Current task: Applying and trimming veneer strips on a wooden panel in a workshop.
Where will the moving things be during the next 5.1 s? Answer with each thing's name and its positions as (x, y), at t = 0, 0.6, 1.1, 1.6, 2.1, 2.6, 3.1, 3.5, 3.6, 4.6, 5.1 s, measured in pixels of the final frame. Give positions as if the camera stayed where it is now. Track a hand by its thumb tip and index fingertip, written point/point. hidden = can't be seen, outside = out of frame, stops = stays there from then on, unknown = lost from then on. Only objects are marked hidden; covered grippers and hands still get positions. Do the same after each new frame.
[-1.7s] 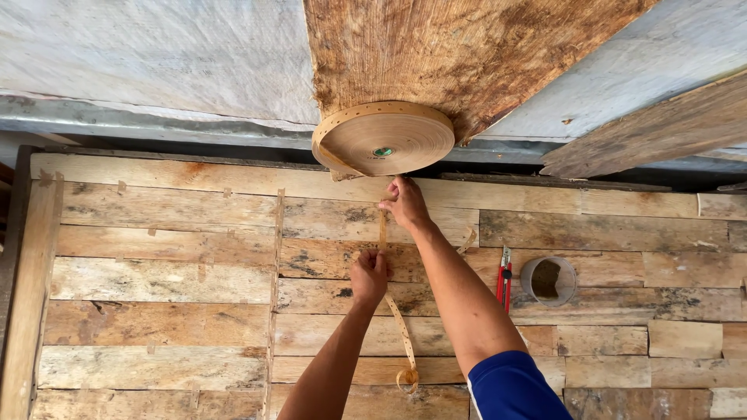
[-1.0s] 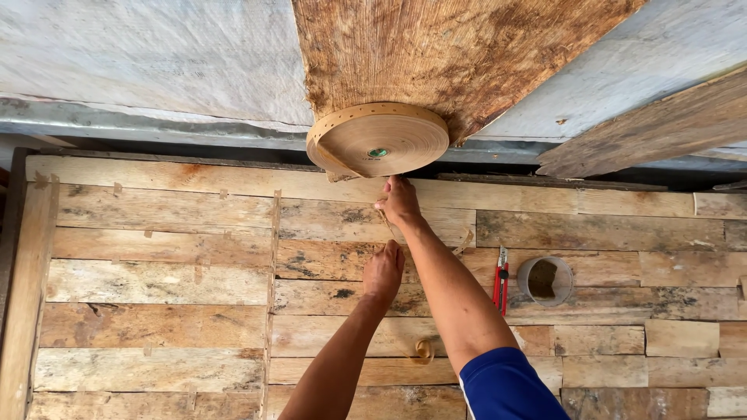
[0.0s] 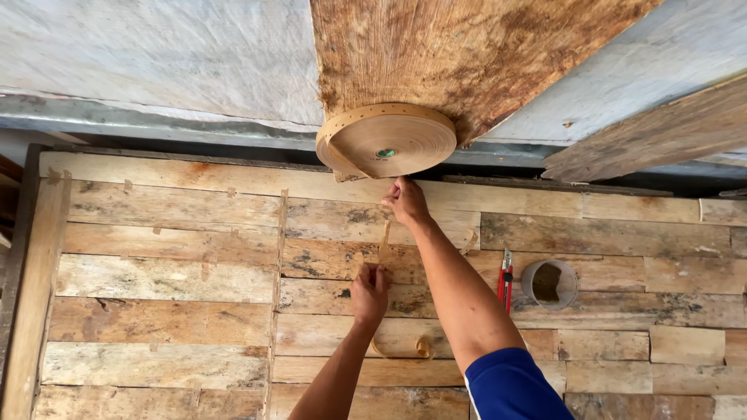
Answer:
strip of brown paper veneer tape: (378, 271) (376, 271) (375, 273) (376, 282) (407, 317) (437, 313) (451, 308) (451, 302) stops
red utility knife: (505, 283) (505, 283) (505, 283) (505, 283) (505, 283) (505, 283) (504, 276) (497, 277) (499, 278) (488, 271) (492, 265)
left hand: (381, 266)/(382, 273) (378, 266)/(380, 273) (377, 266)/(380, 271) (377, 281)/(382, 278) (405, 317)/(406, 311) (439, 319)/(436, 323) (455, 308)/(455, 310) (454, 301)/(452, 305) stops
right hand: (383, 200)/(394, 192) (384, 198)/(393, 192) (397, 196)/(394, 194) (403, 263)/(395, 265) (413, 311)/(413, 314) (474, 309)/(483, 298) (487, 299)/(503, 269) (488, 296)/(505, 267) (493, 294)/(505, 269) (487, 292)/(499, 261) (489, 285)/(504, 256)

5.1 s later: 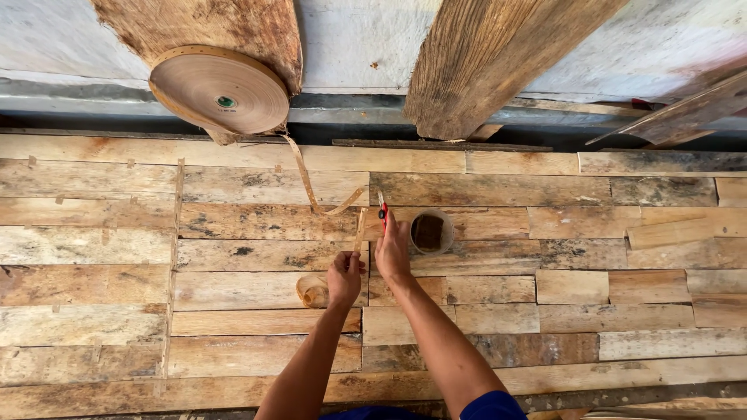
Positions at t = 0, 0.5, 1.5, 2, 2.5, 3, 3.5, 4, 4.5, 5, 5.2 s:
strip of brown paper veneer tape: (355, 254) (355, 253) (355, 253) (363, 254) (387, 256) (407, 249) (415, 235) (412, 242) (396, 259) (389, 262) (387, 263)
red utility knife: (384, 217) (383, 212) (383, 215) (384, 260) (389, 281) (385, 276) stops
left hand: (356, 253)/(359, 257) (355, 251)/(360, 256) (356, 251)/(360, 257) (363, 255)/(367, 255) (388, 258)/(385, 250) (411, 250)/(407, 249) (420, 233)/(414, 248) (417, 244)/(411, 249) (398, 259)/(395, 269) (387, 267)/(385, 277) (384, 269)/(381, 280)
right hand: (385, 236)/(392, 207) (383, 231)/(389, 204) (383, 236)/(390, 207) (390, 275)/(391, 254) (394, 260)/(390, 259) (425, 240)/(422, 241) (421, 228)/(451, 213) (416, 226)/(441, 222) (418, 224)/(438, 225) (427, 215)/(432, 230) (434, 213)/(438, 220)

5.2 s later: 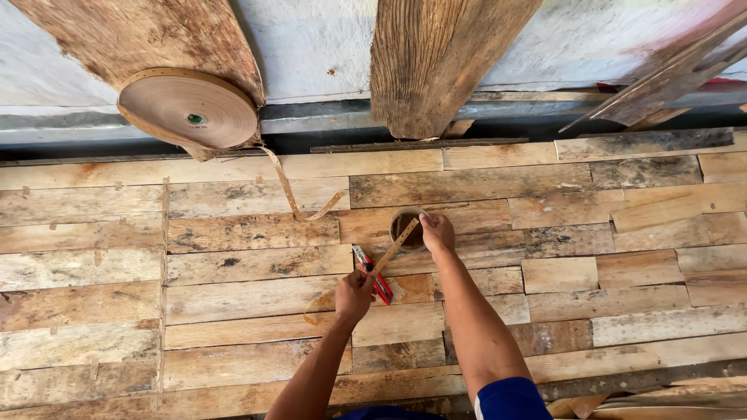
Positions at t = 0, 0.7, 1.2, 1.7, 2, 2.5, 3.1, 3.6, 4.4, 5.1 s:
strip of brown paper veneer tape: (378, 267) (377, 270) (365, 261) (358, 242) stops
left hand: (374, 273)/(372, 285) (374, 275)/(372, 288) (363, 266)/(366, 273) (358, 246)/(363, 252) (358, 243)/(364, 250) (361, 244)/(366, 250) (361, 244)/(366, 251) (358, 244)/(362, 251) stops
right hand: (421, 214)/(427, 221) (414, 221)/(416, 222) (381, 197)/(384, 195) (355, 179)/(359, 178) (355, 178)/(359, 178) (363, 185)/(366, 184) (364, 184)/(367, 183) (358, 180)/(360, 180) (353, 176)/(357, 179) (352, 176)/(356, 177)

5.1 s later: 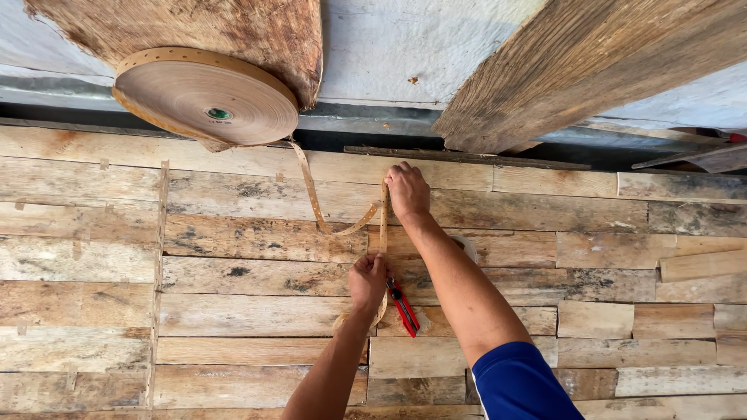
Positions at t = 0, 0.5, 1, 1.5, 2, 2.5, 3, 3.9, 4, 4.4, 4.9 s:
right hand: (388, 178)/(392, 180) (387, 179)/(392, 181) (382, 178)/(397, 175) (381, 185)/(394, 175) (381, 190)/(395, 176) (383, 189)/(401, 194) (378, 196)/(400, 195) (379, 208)/(398, 194) (379, 208)/(399, 194) (383, 212)/(395, 195) (385, 227)/(395, 201)

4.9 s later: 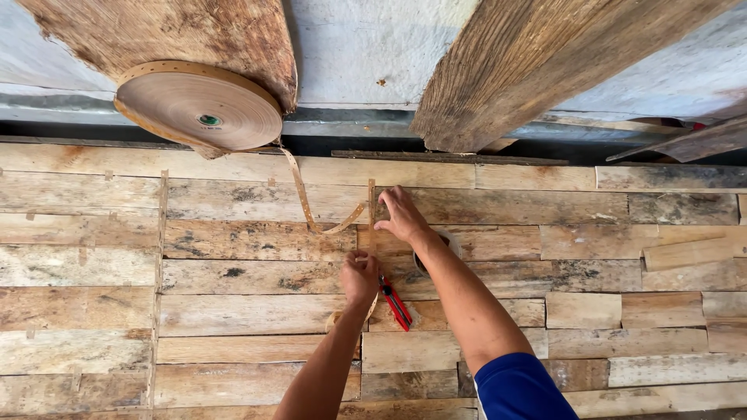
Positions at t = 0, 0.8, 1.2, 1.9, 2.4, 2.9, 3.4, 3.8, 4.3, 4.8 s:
strip of brown paper veneer tape: (372, 251) (372, 253) (372, 253) (372, 253) (372, 253) (371, 252) (371, 252) (373, 250) (383, 254) (351, 271)
left hand: (373, 255)/(368, 256) (373, 259)/(365, 257) (371, 260)/(358, 229) (372, 261)/(356, 228) (372, 258)/(355, 228) (373, 258)/(363, 244) (376, 252)/(373, 259) (379, 254)/(374, 259) (397, 258)/(391, 263) (358, 249)/(357, 258)
right hand: (375, 229)/(382, 204) (369, 214)/(385, 204) (369, 215)/(385, 204) (370, 219)/(384, 203) (368, 231)/(383, 203) stops

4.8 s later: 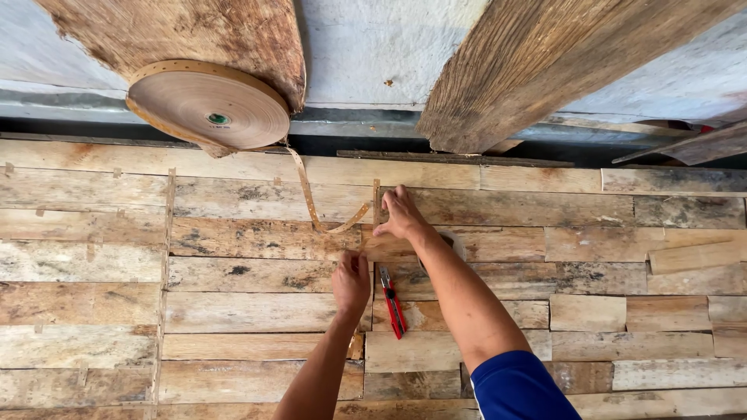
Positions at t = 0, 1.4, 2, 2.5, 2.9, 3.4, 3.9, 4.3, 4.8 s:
strip of brown paper veneer tape: (355, 274) (353, 261) (355, 263) (353, 263) (353, 265) (350, 268) (342, 297) (334, 314) (313, 314)
left hand: (362, 253)/(360, 262) (361, 245)/(357, 252) (363, 245)/(359, 253) (362, 245)/(357, 252) (360, 246)/(356, 254) (359, 245)/(355, 252) (345, 255)/(345, 259) (330, 278)/(333, 280) (317, 286)/(321, 275)
right hand: (373, 236)/(387, 207) (373, 195)/(393, 188) (373, 195)/(394, 184) (373, 181)/(393, 187) (371, 198)/(394, 185) (371, 226)/(390, 186) (380, 203)/(386, 203) (336, 245)/(338, 222) (293, 310)/(277, 310)

